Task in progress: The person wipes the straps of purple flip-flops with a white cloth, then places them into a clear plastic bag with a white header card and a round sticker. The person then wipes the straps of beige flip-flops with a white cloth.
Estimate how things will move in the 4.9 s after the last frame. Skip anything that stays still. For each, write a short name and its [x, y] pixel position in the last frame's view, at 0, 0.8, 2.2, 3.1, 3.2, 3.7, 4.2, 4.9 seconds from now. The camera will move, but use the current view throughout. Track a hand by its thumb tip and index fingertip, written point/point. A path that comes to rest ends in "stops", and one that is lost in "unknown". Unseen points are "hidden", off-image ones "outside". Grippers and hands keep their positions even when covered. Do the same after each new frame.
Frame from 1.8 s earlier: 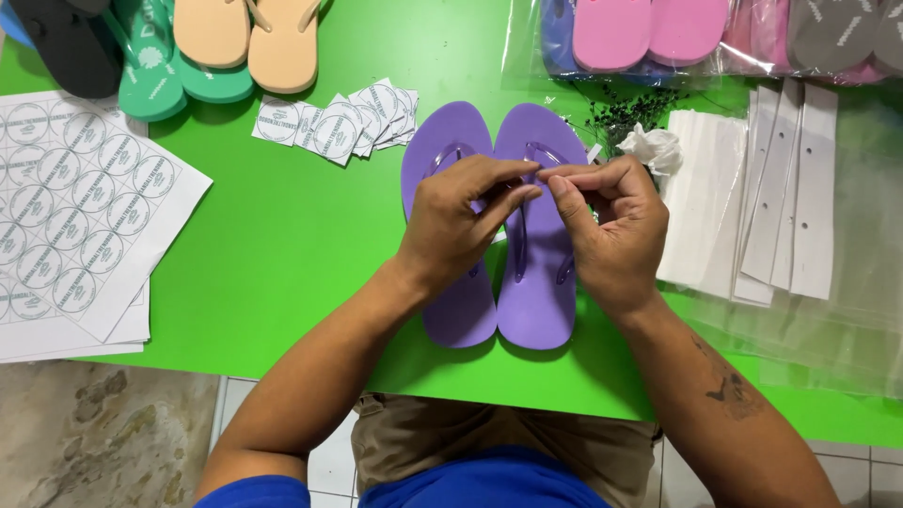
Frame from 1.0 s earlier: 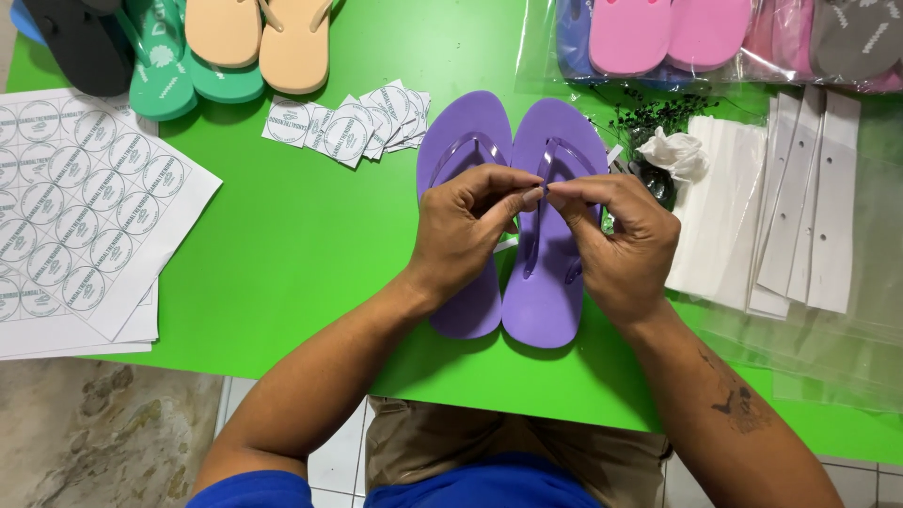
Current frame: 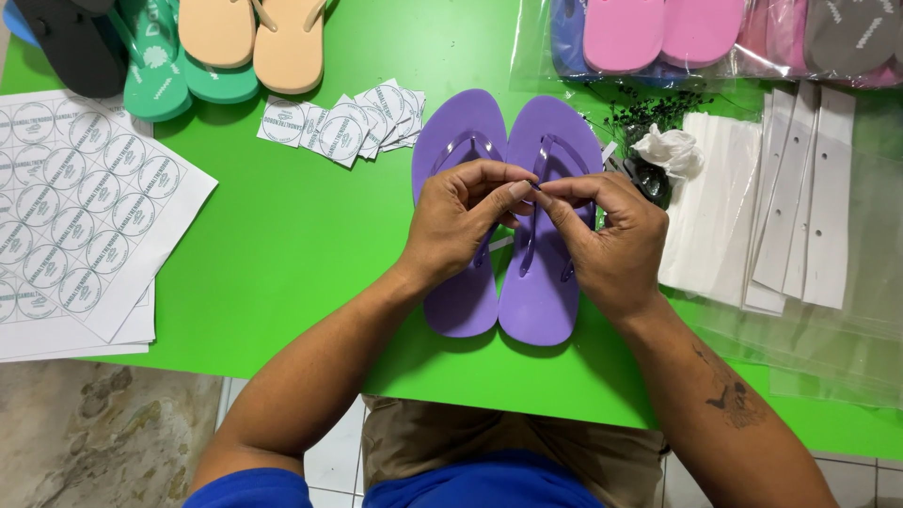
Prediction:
pair of purple flip-flops: [505, 223] [505, 223] [505, 223] [505, 223] [505, 223] [505, 223] [513, 226] [479, 90]
left hand: [526, 185]/[529, 175] [528, 186]/[532, 186] [525, 187]/[525, 190] [525, 188]/[523, 193] [523, 187]/[524, 190] [530, 187]/[524, 174] [514, 201]/[507, 139] [472, 59]/outside
right hand: [540, 190]/[547, 187] [540, 192]/[549, 194] [538, 191]/[543, 194] [533, 190]/[540, 196] [533, 190]/[541, 194] [542, 187]/[555, 174] [623, 167]/[623, 163] [620, 167]/[622, 165]

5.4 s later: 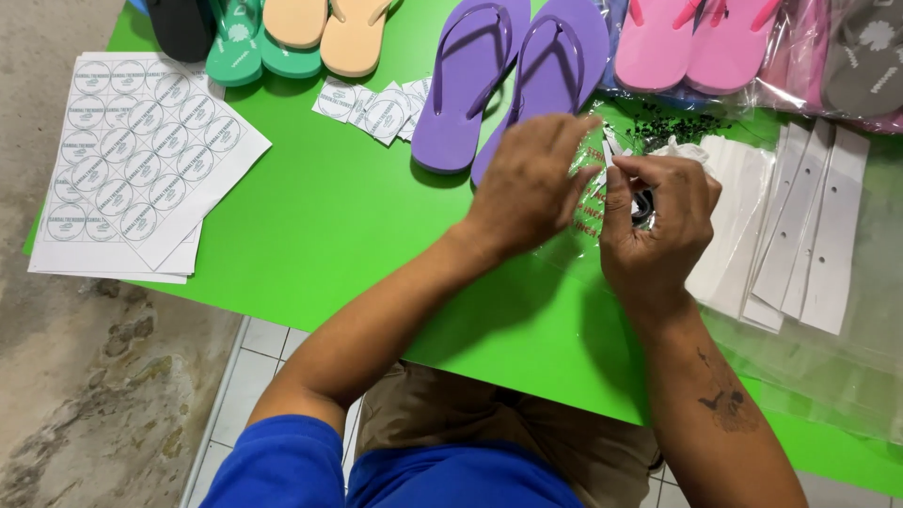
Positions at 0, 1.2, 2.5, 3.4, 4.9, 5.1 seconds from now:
clear plastic bag with white header card: hidden [740, 283] [647, 182] [653, 172] [454, 238] [462, 214]
left hand: [601, 165]/[599, 118] [606, 184]/[618, 180] [487, 82]/[480, 112] [480, 83]/[489, 93] [468, 250]/[457, 187] [460, 149]/[435, 110]
right hand: [613, 163]/[616, 161] [663, 257]/[682, 222] [817, 162]/[811, 199] [839, 161]/[827, 184] [514, 301]/[525, 240] [523, 279]/[534, 227]

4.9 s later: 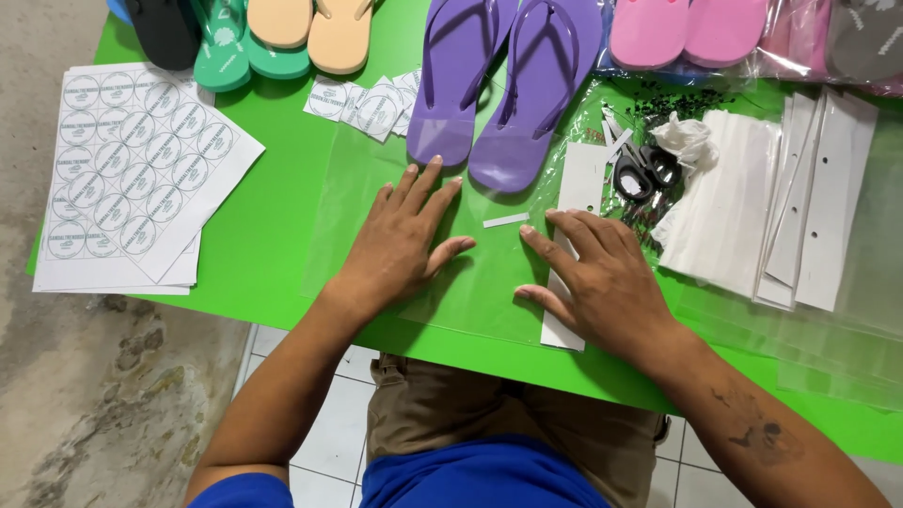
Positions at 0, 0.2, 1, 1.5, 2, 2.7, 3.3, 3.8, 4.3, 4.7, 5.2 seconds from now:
pair of purple flip-flops: [501, 85] [501, 85] [512, 69] outside [679, 88] [704, 107] [718, 135] [730, 126] [709, 136] [713, 145] [825, 94]
clear plastic bag with white header card: [454, 233] [462, 207] stops
left hand: [471, 244]/[455, 180] [456, 142]/[428, 104] [463, 84]/[434, 59] [459, 13]/outside [599, 152]/[560, 71] [628, 195]/[601, 157] [598, 224]/[597, 182] [568, 117]/[564, 109] [562, 121]/[560, 121] [568, 121]/[570, 115] [609, 231]/[597, 134]
right hand: [520, 293]/[527, 231] [528, 270]/[535, 216] [542, 87]/[558, 69] [626, 5]/[678, 29] [709, 108]/[731, 93] [731, 135]/[751, 120] outside/[842, 51] [873, 96]/[852, 102] [849, 109]/[836, 106] [840, 117]/[843, 97] outside

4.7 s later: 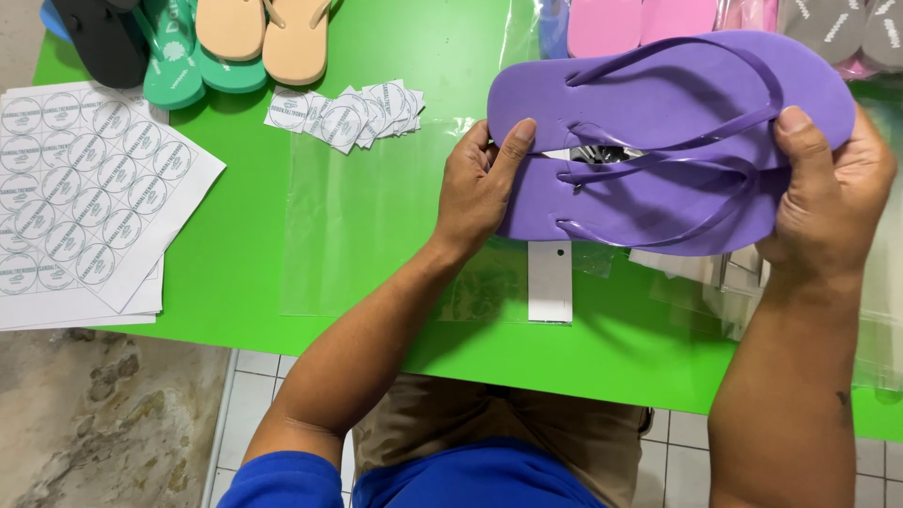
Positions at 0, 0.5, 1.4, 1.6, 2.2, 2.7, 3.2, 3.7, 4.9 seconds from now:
pair of purple flip-flops: [667, 147] [773, 88] [692, 202] [697, 202] [667, 181] [569, 193] [503, 208] [498, 193] [486, 197]
clear plastic bag with white header card: [423, 219] [423, 219] [419, 221] [414, 209] [406, 218] [419, 212] [414, 214] [428, 191] [505, 215]
left hand: [527, 128]/[530, 120] [577, 232]/[558, 137] [536, 206]/[519, 129] [521, 193]/[519, 117] [511, 194]/[523, 123] [527, 191]/[543, 105] [581, 193]/[583, 117] [512, 268]/[520, 204] [376, 125]/[338, 106]
right hand: [788, 112]/[790, 91] [862, 109]/[858, 78] [792, 144]/[783, 149] [798, 146]/[793, 145] [779, 129]/[788, 109] [646, 190]/[654, 142] [600, 192]/[586, 156] [593, 196]/[576, 162] [561, 226]/[542, 175]

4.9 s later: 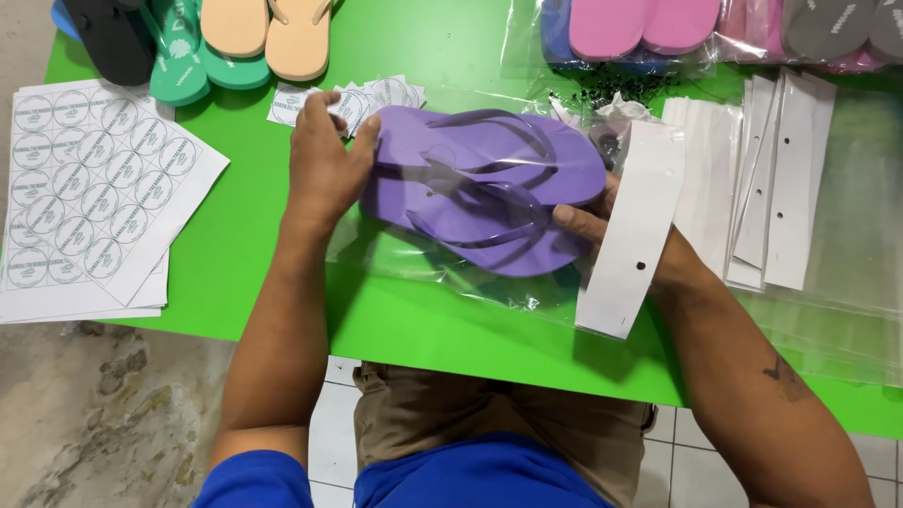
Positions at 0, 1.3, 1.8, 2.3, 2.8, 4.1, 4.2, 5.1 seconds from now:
pair of purple flip-flops: [483, 188] [477, 169] [481, 174] [479, 190] [478, 188] [461, 182] stops
clear plastic bag with white header card: [501, 205] [495, 185] [499, 191] [495, 196] [494, 195] stops
left hand: [374, 117]/[337, 99] [385, 159]/[375, 124] [388, 157]/[367, 135] [388, 172]/[356, 136] [349, 137]/[339, 121] [379, 149]/[347, 125] [380, 150]/[347, 126] [253, 117]/[235, 103]
right hand: [558, 215]/[539, 166] [572, 216]/[571, 178] [575, 207]/[570, 187] [579, 183]/[589, 204] [603, 248]/[567, 193] [664, 170]/[643, 148] [677, 127]/[661, 151] [614, 166]/[638, 201]

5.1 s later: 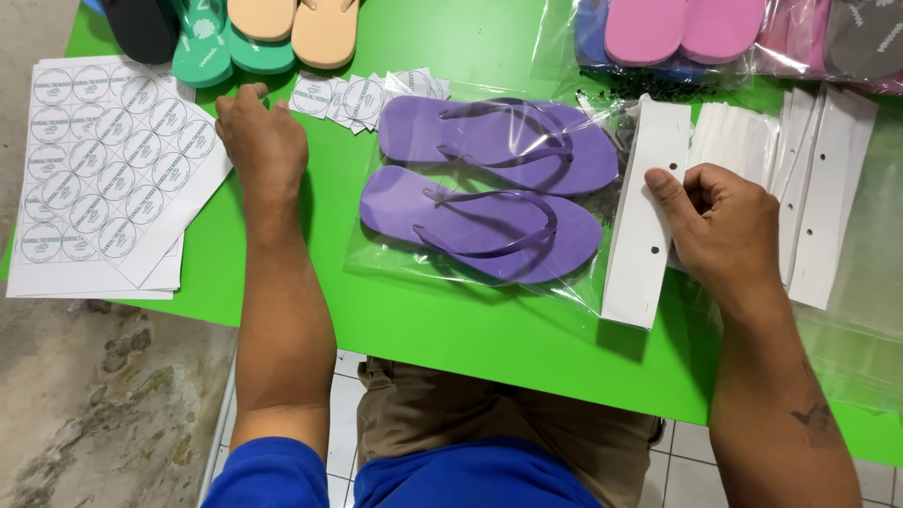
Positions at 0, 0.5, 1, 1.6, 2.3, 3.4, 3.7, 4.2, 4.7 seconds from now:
round logo sticker on square paper: [312, 95] [335, 91] [381, 54] [653, 168] [648, 183] [646, 199] [755, 139] [694, 194] [604, 191]
left hand: [278, 104]/[260, 89] [339, 105]/[308, 104] [379, 83]/[376, 69] [609, 165]/[611, 72] [622, 203]/[603, 203] [607, 198]/[590, 195] [664, 285]/[663, 226] [696, 377]/[666, 342] [686, 358]/[643, 357]
right hand: [647, 177]/[668, 213] [644, 177]/[681, 223] [691, 146]/[713, 150] [659, 185]/[667, 192] [674, 178]/[667, 189] [660, 190]/[660, 184] [775, 146]/[785, 162] [706, 186]/[699, 203] [650, 199]/[656, 227]

